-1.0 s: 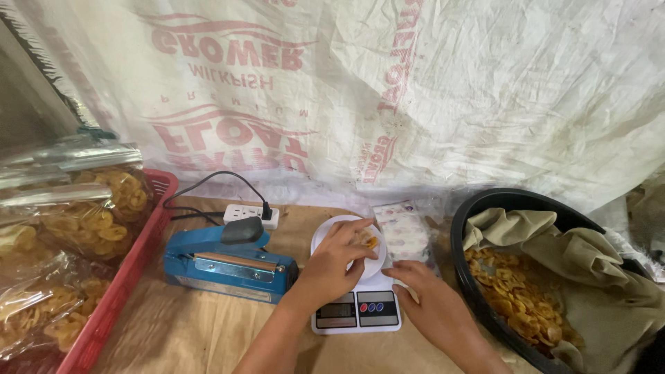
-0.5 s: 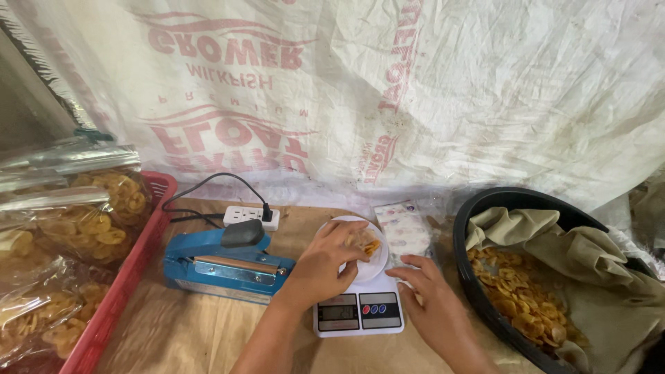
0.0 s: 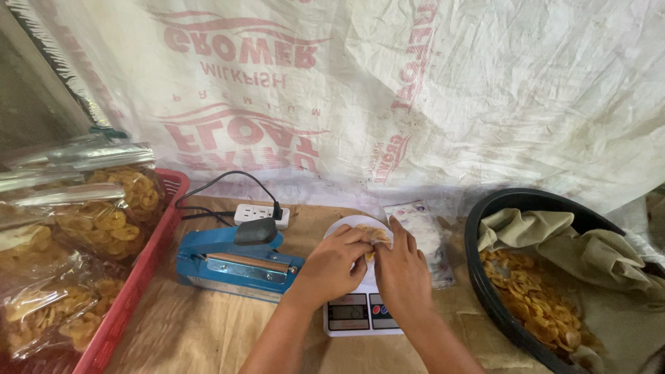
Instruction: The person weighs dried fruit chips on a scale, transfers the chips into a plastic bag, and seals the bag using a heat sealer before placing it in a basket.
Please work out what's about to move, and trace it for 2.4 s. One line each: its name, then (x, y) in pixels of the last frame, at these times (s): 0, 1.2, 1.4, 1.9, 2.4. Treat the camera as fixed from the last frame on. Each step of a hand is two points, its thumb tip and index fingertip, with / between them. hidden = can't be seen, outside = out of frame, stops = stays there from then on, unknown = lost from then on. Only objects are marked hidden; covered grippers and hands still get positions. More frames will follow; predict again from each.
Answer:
left hand: (363, 261)/(371, 252) (355, 263)/(367, 257) (345, 248)/(354, 243) (340, 242)/(350, 233) (349, 258)/(368, 244)
right hand: (378, 257)/(379, 248) (408, 275)/(392, 268) (433, 272)/(417, 260) (393, 267)/(389, 256) (392, 270)/(380, 250)

